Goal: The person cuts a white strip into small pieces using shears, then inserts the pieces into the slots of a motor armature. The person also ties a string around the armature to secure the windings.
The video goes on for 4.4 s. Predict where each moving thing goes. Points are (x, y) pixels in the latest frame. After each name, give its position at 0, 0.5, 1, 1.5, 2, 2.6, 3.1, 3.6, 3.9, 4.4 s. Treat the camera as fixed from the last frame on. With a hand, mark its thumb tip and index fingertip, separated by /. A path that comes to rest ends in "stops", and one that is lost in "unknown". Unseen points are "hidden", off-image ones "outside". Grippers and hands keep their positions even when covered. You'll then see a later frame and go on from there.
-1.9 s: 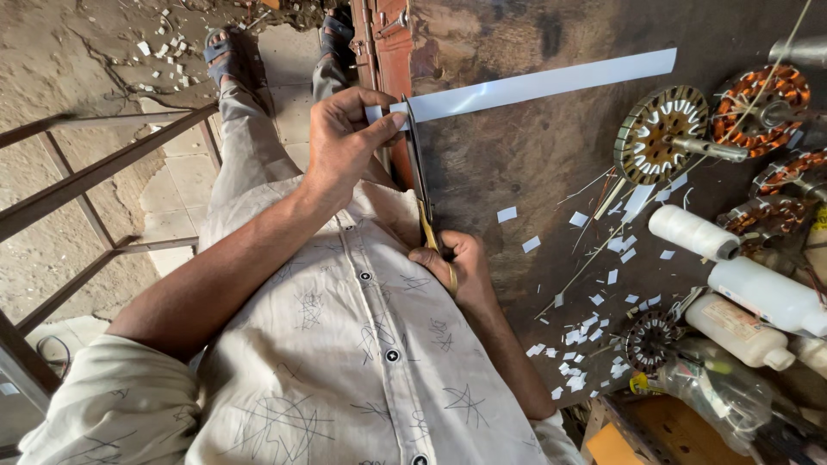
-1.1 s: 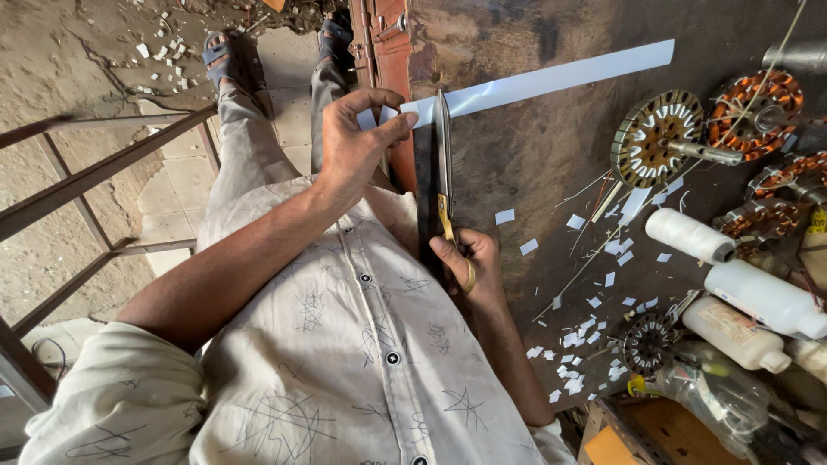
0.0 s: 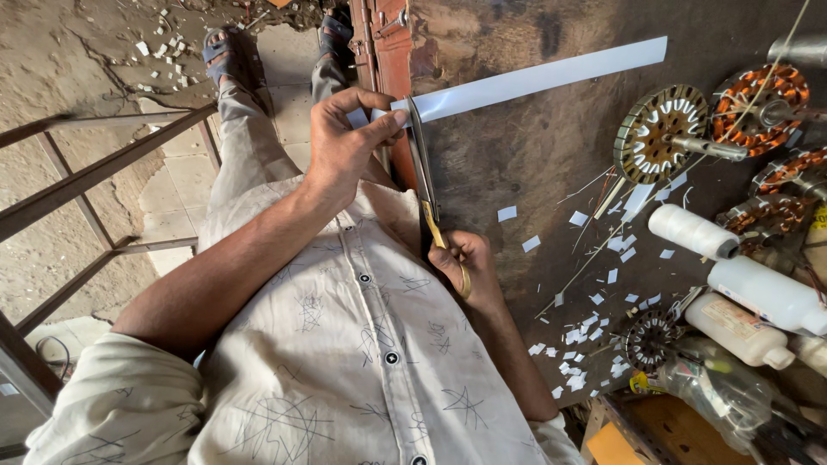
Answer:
brass-handled shears: (428, 209) (461, 175) (115, 280) (242, 378) (388, 237) (409, 199) (423, 188) (434, 216) (431, 202) (430, 196)
long white strip: (530, 80) (540, 43) (359, 108) (359, 108) (359, 108) (359, 108) (477, 115) (489, 117) (499, 120) (503, 113)
small white piece: hidden hidden hidden (359, 399) (472, 210) (472, 210) (472, 210) (472, 210) (472, 210) hidden
left hand: (404, 112)/(399, 110) (406, 65)/(397, 59) (67, 197)/(87, 174) (385, 341)/(390, 333) (371, 195)/(375, 188) (365, 151)/(365, 141) (397, 119)/(393, 108) (410, 122)/(408, 112) (420, 123)/(417, 116) (422, 123)/(422, 116)
right hand: (428, 250)/(436, 262) (439, 197)/(452, 208) (87, 302)/(119, 316) (242, 412)/(267, 409) (375, 259)/(377, 274) (401, 216)/(404, 237) (411, 204)/(418, 224) (438, 239)/(444, 249) (432, 224)/(427, 234) (419, 223)/(429, 233)

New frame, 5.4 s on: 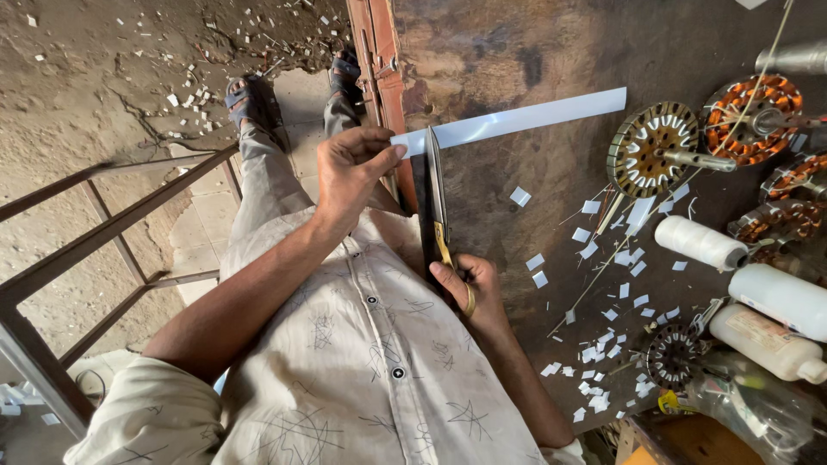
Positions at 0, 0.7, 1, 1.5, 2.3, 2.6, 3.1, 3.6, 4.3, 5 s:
brass-handled shears: (439, 229) (437, 234) (434, 230) (465, 230) (461, 227) (467, 231) (459, 237) (450, 226) (460, 224) (466, 227)
long white strip: (509, 121) (523, 116) (523, 119) (530, 126) (530, 123) (533, 116) (542, 116) (542, 111) (533, 111) (531, 106)
small white piece: hidden hidden hidden (455, 171) (521, 206) stops
left hand: (413, 133)/(408, 118) (420, 127)/(420, 118) (423, 129)/(423, 119) (462, 166)/(476, 146) (439, 125)/(433, 105) (437, 122)/(435, 111) (442, 124)/(441, 112) (444, 117)/(444, 109) (415, 138)/(430, 123) (439, 114)/(438, 104)
right hand: (426, 258)/(439, 280) (441, 269)/(438, 280) (425, 264)/(433, 278) (449, 271)/(455, 284) (449, 261)/(461, 282) (462, 267)/(468, 285) (467, 274)/(460, 282) (434, 270)/(448, 277) (451, 260)/(457, 277) (466, 265)/(468, 283)

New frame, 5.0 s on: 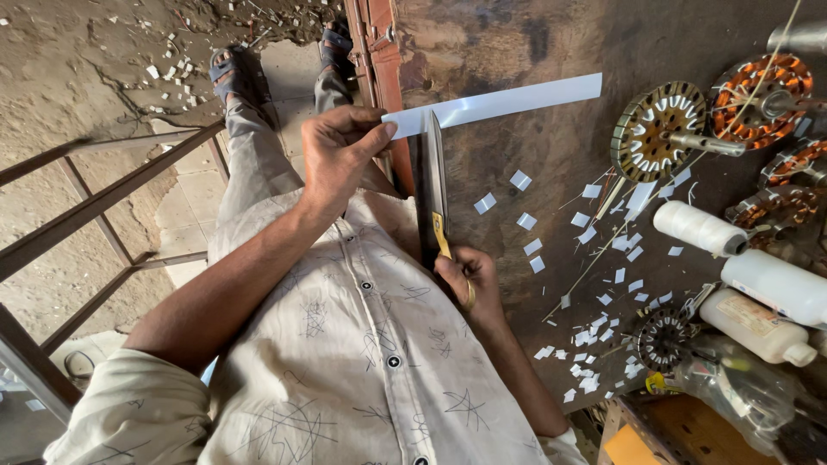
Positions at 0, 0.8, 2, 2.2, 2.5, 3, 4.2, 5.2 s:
brass-handled shears: (437, 220) (419, 216) (435, 209) (434, 208) (439, 208) (431, 222) (448, 214) (443, 232)
long white strip: (494, 105) (498, 107) (490, 97) (491, 94) (494, 89) (500, 95) (487, 104) (478, 93)
left hand: (402, 111)/(402, 100) (407, 108)/(405, 101) (398, 100)/(398, 75) (404, 95)/(398, 76) (404, 89)/(401, 74) (409, 97)/(408, 86) (394, 167)/(414, 147) (399, 96)/(397, 83)
right hand: (435, 258)/(439, 274) (421, 252)/(423, 267) (429, 248)/(437, 266) (427, 248)/(437, 266) (434, 248)/(442, 268) (440, 262)/(437, 272) (447, 255)/(450, 273) (452, 274)/(445, 279)

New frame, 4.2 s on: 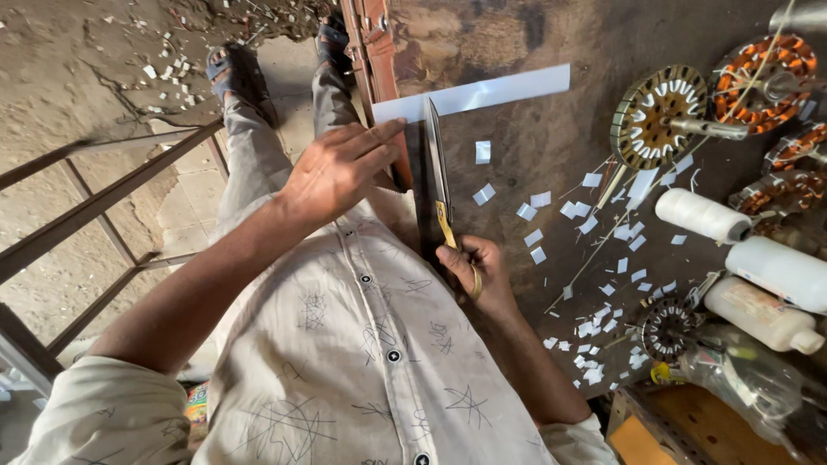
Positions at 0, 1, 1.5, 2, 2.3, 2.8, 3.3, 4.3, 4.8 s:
brass-handled shears: (441, 208) (436, 226) (415, 208) (414, 205) (441, 207) (429, 206) (427, 205) (421, 205) (453, 204)
small white piece: hidden hidden hidden hidden (427, 141) (494, 160) stops
left hand: (383, 161)/(402, 141) (385, 90)/(382, 77) (390, 91)/(391, 78) (391, 92)/(392, 79) (434, 134)/(438, 105) (373, 103)/(385, 97) (395, 83)/(390, 68) (403, 93)/(398, 86) (441, 133)/(448, 110)
right hand: (440, 249)/(445, 267) (445, 267)/(440, 273) (422, 250)/(420, 256) (397, 253)/(417, 259) (420, 256)/(431, 263) (422, 245)/(428, 261) (420, 245)/(428, 262) (415, 245)/(424, 257) (435, 249)/(440, 257)

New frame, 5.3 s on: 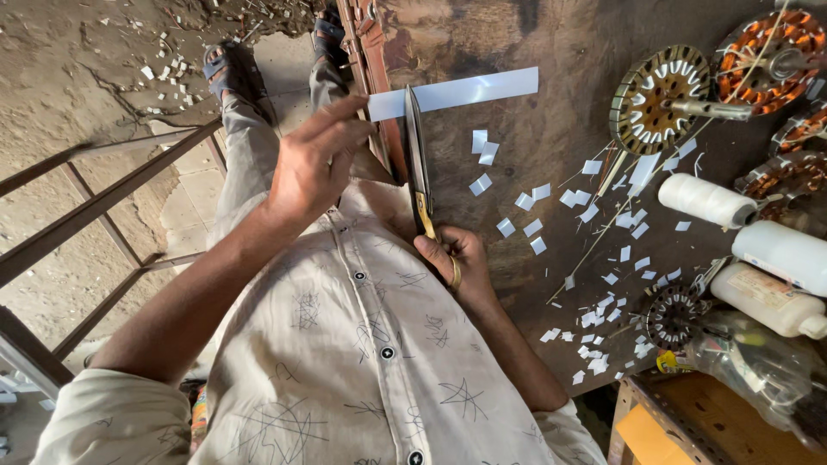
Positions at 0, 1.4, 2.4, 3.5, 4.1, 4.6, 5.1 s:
brass-handled shears: (421, 199) (405, 201) (428, 193) (414, 188) (405, 212) (395, 196) (395, 192)
long white strip: (454, 93) (449, 81) (452, 65) (426, 78) (423, 66) stops
left hand: (359, 127)/(378, 109) (380, 79)/(378, 65) (377, 124)/(408, 104) (365, 73)/(361, 59) (355, 59)/(351, 48) stops
right hand: (416, 237)/(423, 255) (411, 239)/(410, 252) (417, 242)/(424, 255) (410, 231)/(417, 249) (417, 257)/(428, 266) (401, 231)/(402, 244) (385, 240)/(407, 249)

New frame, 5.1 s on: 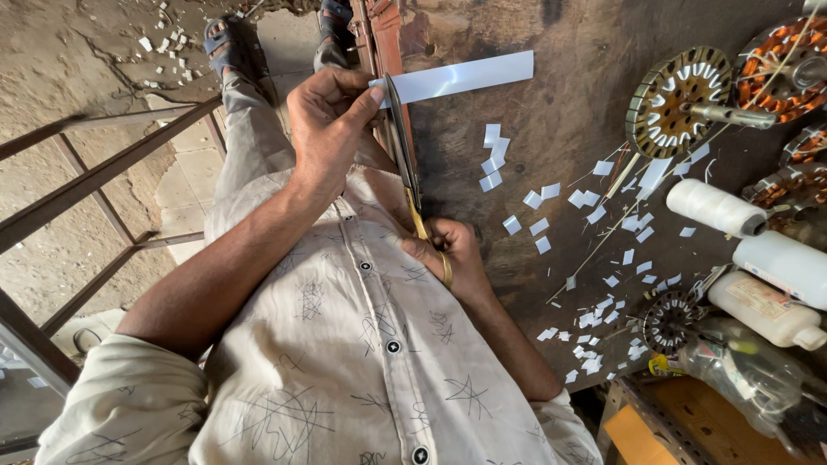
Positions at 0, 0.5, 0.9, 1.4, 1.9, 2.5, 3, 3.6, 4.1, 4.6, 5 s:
brass-handled shears: (410, 195) (424, 190) (437, 197) (417, 194) (414, 192) (407, 218) (403, 195) (452, 158) (435, 322) (435, 338) (435, 338)
long white strip: (454, 79) (458, 69) (458, 69) (430, 101) (428, 92) (434, 90) (440, 87) (328, 59) stops
small white piece: hidden (396, 106) (497, 186) (497, 186) (497, 186) (497, 186) (497, 186) (497, 186) (497, 186) hidden hidden
small white piece: hidden hidden hidden hidden hidden hidden hidden (445, 117) (374, 181) hidden hidden
left hand: (389, 70)/(385, 65) (407, 91)/(406, 86) (413, 145)/(435, 142) (361, 103)/(369, 82) (374, 81)/(371, 73) (381, 85)/(376, 75) (390, 81)/(386, 74) (439, 124)/(441, 102) (348, 194)/(367, 142) (219, 173)/(218, 146) (207, 154)/(207, 142)
right hand: (398, 241)/(417, 250) (408, 243)/(420, 248) (420, 250)/(427, 257) (412, 234)/(417, 252) (404, 233)/(410, 252) (419, 262)/(416, 268) (391, 241)/(408, 249) (430, 196)/(443, 211) (391, 341)/(397, 347) (329, 237)/(327, 215) (527, 234)/(536, 222)

